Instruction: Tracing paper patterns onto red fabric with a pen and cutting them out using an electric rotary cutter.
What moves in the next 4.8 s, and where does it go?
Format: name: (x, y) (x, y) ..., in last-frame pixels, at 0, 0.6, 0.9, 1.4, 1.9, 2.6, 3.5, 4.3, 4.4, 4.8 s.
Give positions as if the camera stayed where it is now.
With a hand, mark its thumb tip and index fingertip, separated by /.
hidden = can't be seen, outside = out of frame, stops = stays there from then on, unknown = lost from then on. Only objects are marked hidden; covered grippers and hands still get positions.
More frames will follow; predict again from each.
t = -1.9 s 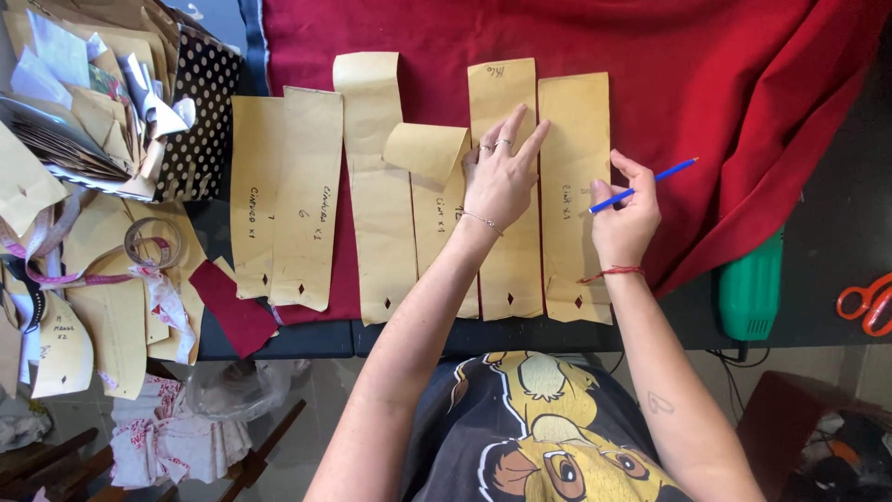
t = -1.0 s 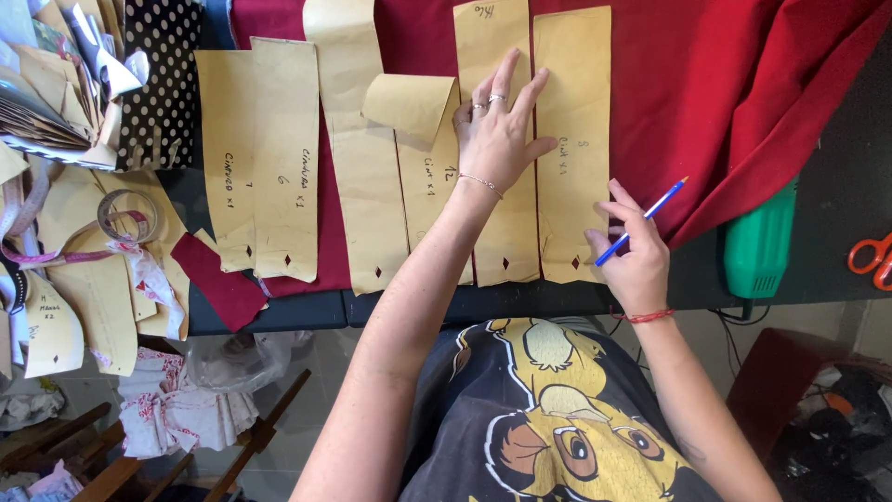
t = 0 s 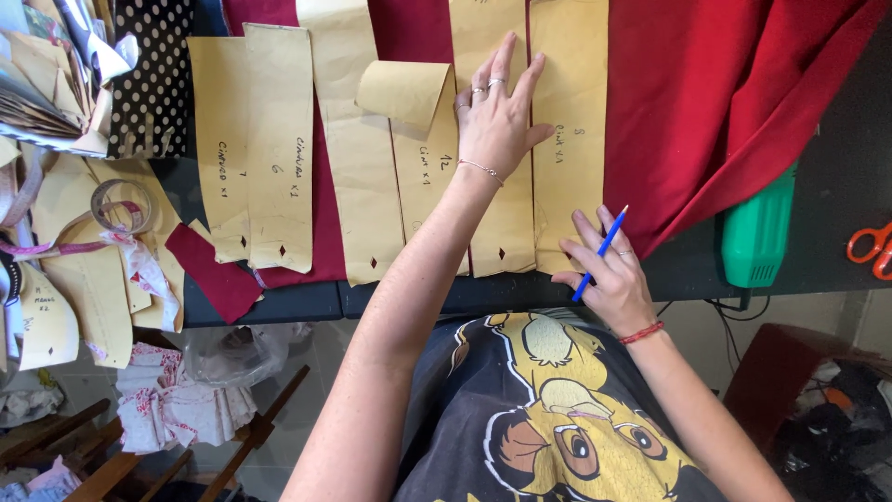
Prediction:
blue pen: (601, 252) (599, 251) (597, 252) (674, 207) outside (647, 19) (624, 190) (853, 219) (834, 200) (867, 216)
green electric rotary cutter: (757, 229) (757, 229) (757, 229) (757, 229) (757, 229) (757, 229) (757, 229) (757, 229) (757, 229) (819, 205)
left hand: (551, 135)/(539, 59) (554, 126)/(538, 54) (554, 123)/(547, 48) (549, 128)/(565, 55) (542, 105)/(565, 61) (565, 136)/(582, 33) (583, 190)/(588, 155) (586, 260)/(595, 159) (588, 259)/(596, 158) (587, 200)/(594, 143)
right hand: (552, 277)/(564, 243) (555, 271)/(559, 239) (558, 270)/(558, 238) (669, 213)/(660, 164) outside (629, 13)/outside (611, 181)/(606, 167) (812, 206)/(836, 183) (774, 194)/(825, 171) (791, 232)/(864, 184)

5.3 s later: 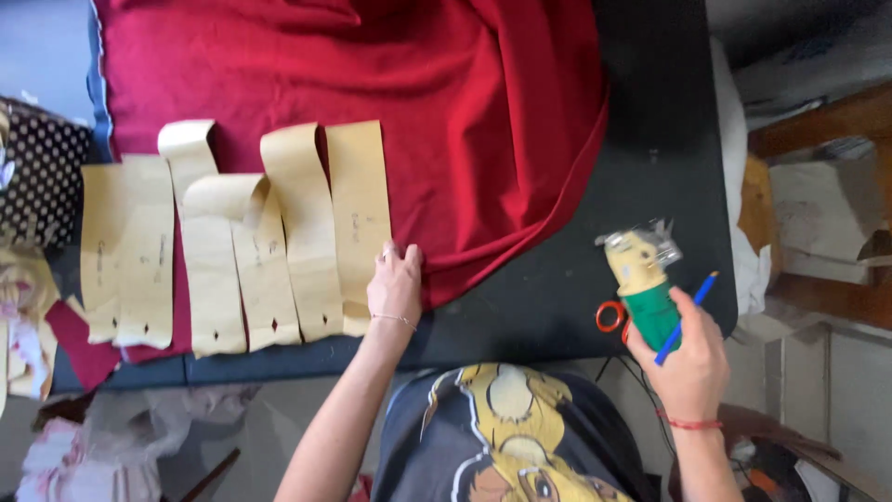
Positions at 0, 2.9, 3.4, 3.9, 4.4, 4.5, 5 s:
blue pen: (686, 318) (651, 57) (634, 139) (618, 220) (601, 299) (608, 311) (609, 289)
green electric rotary cutter: (647, 296) (708, 315) stops
large red fabric: (418, 105) (501, 161) (495, 160) (500, 161) (513, 167) (517, 171) (520, 156)
left hand: (407, 278)/(416, 266) (486, 105)/(489, 94) (452, 95)/(428, 63) (434, 84)/(401, 48) (493, 141)/(491, 117) (497, 147)/(493, 115) (561, 242)/(534, 185)
right hand: (639, 330)/(678, 295) (605, 71)/(641, 48) unknown

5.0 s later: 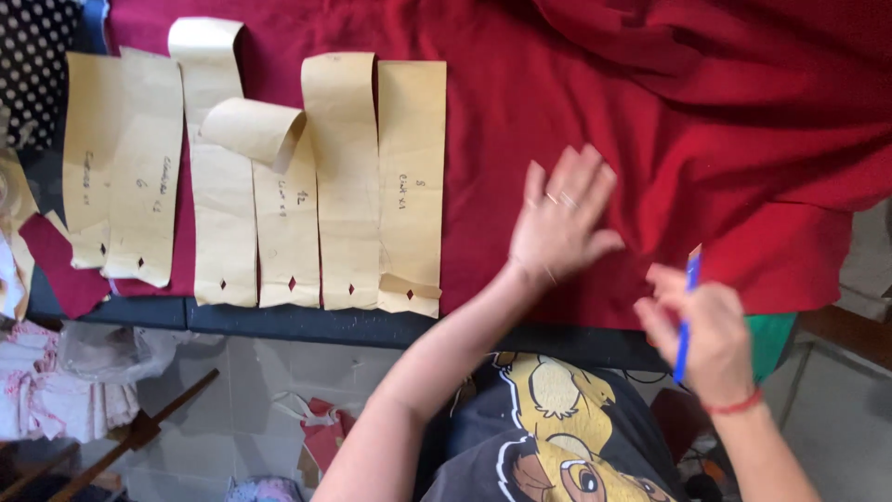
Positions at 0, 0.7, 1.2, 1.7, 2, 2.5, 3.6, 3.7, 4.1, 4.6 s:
blue pen: (687, 315) (564, 136) (409, 295) (365, 308) (353, 325) (527, 255) (510, 262) stops
large red fabric: (585, 125) (442, 160) stops
paper pattern marked 6: (145, 169) (145, 169) (145, 169) (161, 169) (3, 132) (480, 192) (471, 195) stops
left hand: (621, 240)/(609, 171) (549, 309)/(567, 283) (331, 312)/(340, 307) (155, 213)/(112, 202) (100, 217)/(65, 209) (419, 261)/(423, 228) (443, 269)/(463, 229) (443, 268)/(462, 228) (443, 266)/(463, 226) (464, 239)/(479, 161)
right hand: (652, 301)/(659, 300) (525, 141)/(534, 98) (392, 309)/(370, 284) (341, 302)/(339, 281) (323, 303)/(325, 281) (488, 241)/(509, 215) (486, 241)/(497, 228) (487, 241)/(497, 228) (485, 239)/(494, 228) (482, 238)/(488, 227)

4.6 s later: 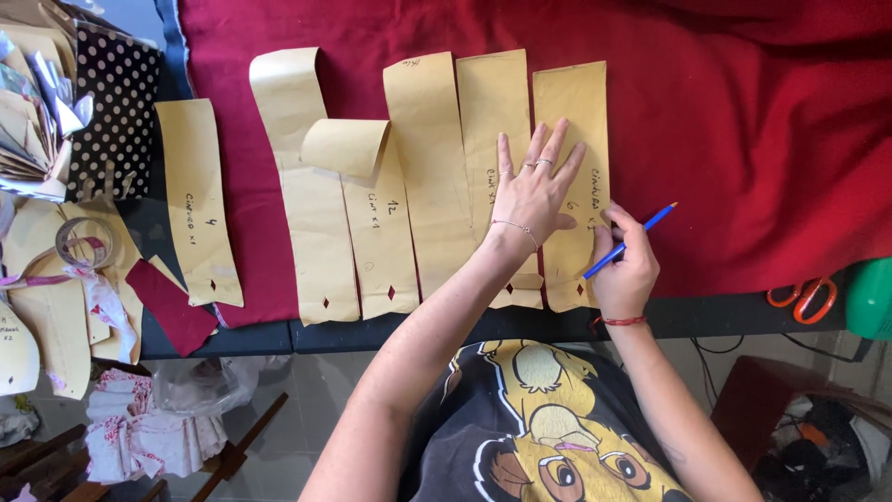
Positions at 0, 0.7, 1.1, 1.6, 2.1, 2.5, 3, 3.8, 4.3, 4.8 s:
blue pen: (630, 240) (606, 64) (662, 57) (618, 130) (653, 388) (547, 324) (471, 329) (719, 256) stops
paper pattern marked 4: (197, 204) (197, 204) (197, 204) (197, 204) (197, 204) (197, 204) (118, 170) (667, 175) (656, 178) (651, 183)
left hand: (570, 227)/(582, 146) (565, 236)/(592, 119) (561, 234)/(592, 113) (558, 241)/(587, 111) (565, 246)/(591, 114) (390, 249)/(395, 243) (199, 254)/(181, 240) (577, 244)/(600, 221) (615, 237)/(634, 206) (635, 245)/(658, 166)
right hand: (599, 222)/(607, 210) (567, 69)/(570, 58) (619, 61)/(621, 52) (605, 124)/(606, 107) (638, 354)/(638, 339) (556, 293)/(562, 255) (475, 295)/(468, 257) (663, 247)/(707, 213) (655, 250)/(696, 212) (653, 249)/(696, 211)

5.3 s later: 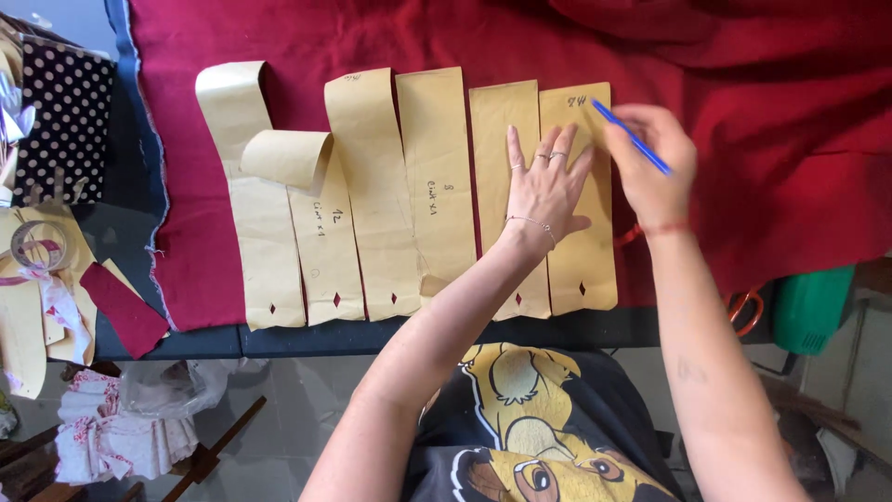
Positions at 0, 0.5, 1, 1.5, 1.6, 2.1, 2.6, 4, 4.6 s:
blue pen: (630, 135) (631, 69) (637, 117) (631, 367) (649, 377) (689, 295) (689, 295) hidden hidden
green electric rotary cutter: (810, 307) (810, 307) (810, 307) (810, 307) (810, 307) (815, 298) (820, 288) (664, 341) (405, 383)
long curled paper pattern: (258, 199) (258, 199) (258, 199) (258, 199) (258, 199) (258, 199) (258, 199) (258, 199) (229, 203)
left hand: (584, 229)/(592, 148) (580, 230)/(590, 133) (561, 209)/(592, 122) (578, 238)/(594, 119) (581, 236)/(596, 123) (582, 313)/(610, 251) (577, 307)/(608, 268) (334, 241)/(330, 233) (175, 256)/(146, 218)
right hand: (609, 126)/(620, 109) (605, 82)/(604, 75) (627, 115)/(628, 95) (617, 346)/(618, 331) (633, 359)/(635, 343) (797, 272)/(819, 272) (792, 291)/(851, 274) (629, 386)/(636, 323) (339, 422)/(372, 362)

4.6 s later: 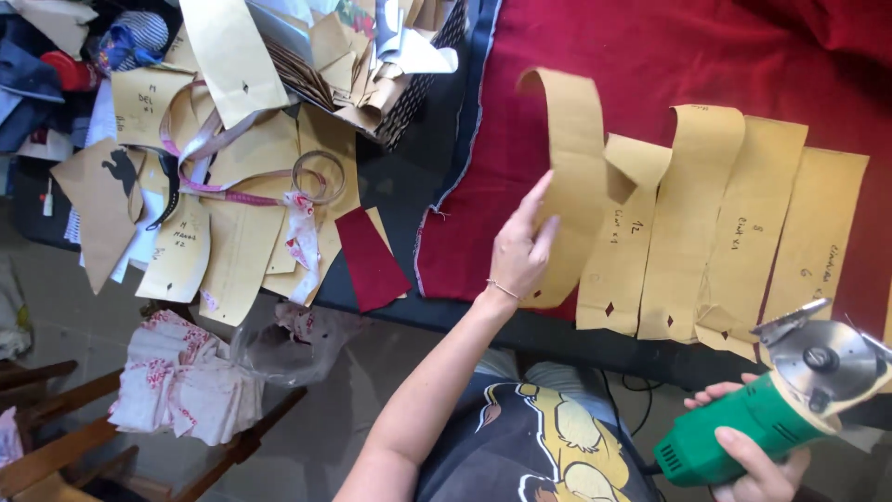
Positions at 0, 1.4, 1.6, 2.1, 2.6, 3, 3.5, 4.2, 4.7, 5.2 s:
green electric rotary cutter: (774, 410) (441, 354) (439, 342) (443, 282) (448, 215) (457, 167) (469, 106) (474, 92) (521, 398) (508, 365)
long curled paper pattern: (571, 188) (675, 252) stops
red fabric edge strip: hidden hidden hidden hidden hidden (439, 221) (444, 207) (421, 174) (399, 187) (399, 187)
left hand: (557, 223)/(555, 180) (436, 290)/(433, 221) (436, 288)/(435, 221) (435, 286)/(435, 220) (430, 288)/(431, 219) (423, 290)/(428, 223) (412, 271)/(417, 245) (365, 223)/(365, 211) (441, 268)/(445, 269) (472, 290)/(484, 287)
right hand: (728, 433)/(748, 380) (418, 363)/(463, 358) (417, 350)/(461, 346) (420, 292)/(466, 289) (427, 227)/(471, 225) (434, 181)/(476, 180) (445, 121)/(488, 120) (463, 116)/(481, 110) (504, 411)/(528, 398) (481, 374)/(522, 369)

